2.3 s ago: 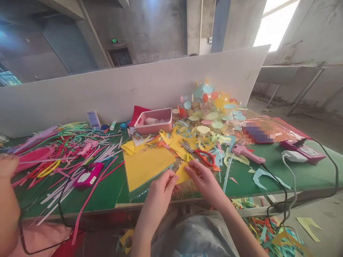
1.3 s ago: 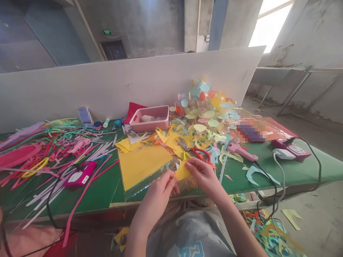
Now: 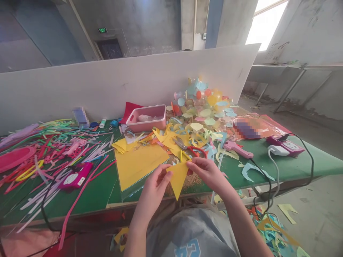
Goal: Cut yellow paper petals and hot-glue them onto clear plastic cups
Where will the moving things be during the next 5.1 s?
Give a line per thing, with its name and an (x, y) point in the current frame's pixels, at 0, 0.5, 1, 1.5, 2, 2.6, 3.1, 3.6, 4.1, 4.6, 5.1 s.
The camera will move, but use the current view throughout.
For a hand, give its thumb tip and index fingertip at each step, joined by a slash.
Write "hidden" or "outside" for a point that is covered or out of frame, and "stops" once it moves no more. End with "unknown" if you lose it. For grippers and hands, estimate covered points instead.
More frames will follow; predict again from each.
folded yellow paper piece: (178, 176) (173, 174) (178, 177) (176, 170) (172, 170) (174, 175) (174, 174) (175, 175) (176, 175) (171, 171) (172, 169)
left hand: (173, 172)/(173, 171) (167, 167)/(167, 171) (169, 172)/(171, 168) (168, 170)/(170, 167) (170, 169)/(171, 166) (173, 170)/(175, 168) (173, 171)/(174, 174) (173, 171)/(174, 175) (174, 172)/(176, 173) (166, 166)/(169, 170) (167, 166)/(168, 172)
right hand: (186, 162)/(189, 175) (175, 170)/(179, 179) (182, 167)/(176, 169) (180, 167)/(177, 158) (179, 170)/(174, 161) (176, 167)/(179, 174) (176, 166)/(179, 174) (177, 165)/(180, 174) (177, 165)/(180, 173) (173, 168)/(179, 179) (174, 168)/(181, 181)

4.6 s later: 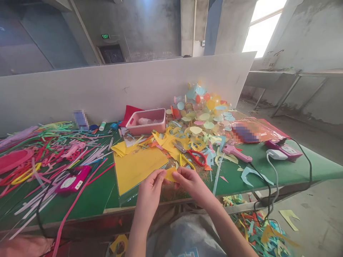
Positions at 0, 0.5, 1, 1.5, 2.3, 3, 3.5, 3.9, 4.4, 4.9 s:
folded yellow paper piece: (170, 175) (171, 173) (175, 174) (159, 167) (155, 164) (152, 159) (146, 159) (140, 160) (145, 161) (146, 160)
scissors with yellow and red handles: (190, 154) (190, 154) (190, 154) (192, 157) (191, 158) (191, 159) (179, 174) (170, 183) stops
left hand: (166, 170)/(168, 174) (166, 170)/(168, 176) (176, 176)/(175, 178) (161, 169)/(161, 173) (155, 166)/(153, 170) (155, 166)/(154, 168) (149, 166)/(149, 169) (146, 166)/(146, 168) (147, 167)/(147, 169) (149, 166)/(148, 171)
right hand: (172, 172)/(178, 183) (174, 171)/(180, 185) (178, 166)/(182, 179) (187, 158)/(191, 156) unknown

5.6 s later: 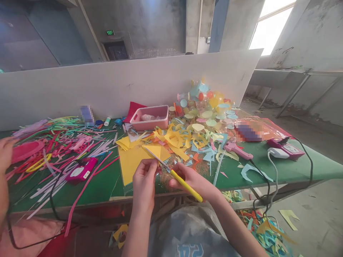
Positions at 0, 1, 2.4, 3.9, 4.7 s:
folded yellow paper piece: (153, 153) (154, 157) (151, 161) (162, 147) (173, 161)
scissors with yellow and red handles: (174, 173) (174, 174) (174, 173) (197, 153) (193, 153)
left hand: (159, 159)/(156, 165) (154, 158)/(153, 163) (154, 158)/(146, 154) (168, 147)/(167, 142) (171, 162)/(172, 163)
right hand: (165, 185)/(174, 178) (165, 186)/(176, 180) (165, 184)/(176, 181) (189, 154)/(195, 159) (177, 159)/(177, 159)

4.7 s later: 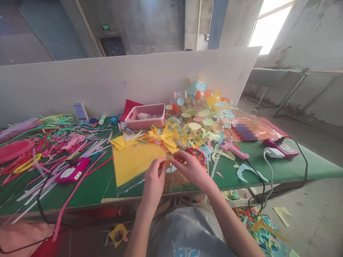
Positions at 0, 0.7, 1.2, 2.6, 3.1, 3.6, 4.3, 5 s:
folded yellow paper piece: (168, 161) (167, 168) (173, 165) hidden hidden (178, 157) (171, 154) (171, 154)
clear plastic cup: hidden hidden hidden hidden (151, 113) (157, 119) (164, 139) (162, 138)
pink hot glue gun: (233, 150) (233, 150) (233, 150) (233, 150) (233, 150) (233, 150) (228, 147) (210, 139)
left hand: (165, 163)/(167, 163) (165, 161)/(163, 162) (168, 169)/(166, 161) (153, 115)/(153, 113) (153, 114)/(152, 114) (159, 123)/(156, 114) (166, 141)/(164, 137) unknown
right hand: (172, 159)/(172, 159) (170, 164)/(177, 169) (176, 155)/(179, 163) unknown

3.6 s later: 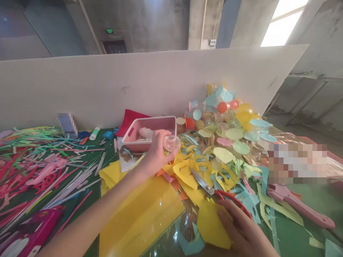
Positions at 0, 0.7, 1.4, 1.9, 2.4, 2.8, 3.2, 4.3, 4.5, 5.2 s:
folded yellow paper piece: (213, 224) (200, 214) stops
clear plastic cup: (171, 144) (182, 177) (179, 174) (176, 172) (180, 174) (181, 173) (181, 174) (187, 178) (188, 179) (184, 174)
pink hot glue gun: (292, 201) (280, 190) (258, 183) (239, 176) (225, 178) (223, 178) (222, 177) (226, 177) stops
left hand: (175, 150)/(171, 137) (186, 183)/(181, 172) unknown
right hand: (216, 207)/(209, 205) (290, 200)/(291, 189) unknown

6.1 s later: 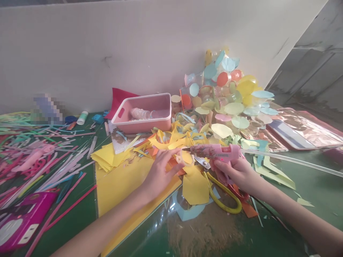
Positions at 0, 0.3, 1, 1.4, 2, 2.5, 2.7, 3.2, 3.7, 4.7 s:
folded yellow paper piece: (196, 186) (196, 186) (196, 186) (196, 186) (196, 186) (196, 186) (196, 186) (196, 186) (196, 186) (194, 155)
clear plastic cup: (183, 158) (183, 156) (180, 153) (180, 153) (179, 151) (178, 150) (178, 149) (178, 150) (177, 149) (181, 156)
pink hot glue gun: (221, 153) (219, 154) (221, 157) (219, 157) (250, 154) (282, 158) (273, 159) (269, 160) (287, 172) (287, 172)
left hand: (182, 163)/(182, 151) (180, 162)/(180, 151) (178, 158)/(176, 150) (178, 159)/(176, 150) (176, 156)/(174, 149) (174, 155)/(172, 148) (175, 154)/(172, 147) (176, 154)/(172, 147) (174, 154)/(171, 147) (180, 162)/(176, 154)
right hand: (212, 159)/(227, 181) (211, 159)/(226, 181) (214, 164)/(229, 185) (212, 165)/(213, 180) (242, 159)/(229, 149) (277, 165)/(276, 160) (277, 168)/(276, 163) (271, 168)/(274, 161) (219, 191)/(211, 172) (201, 147)/(191, 141)

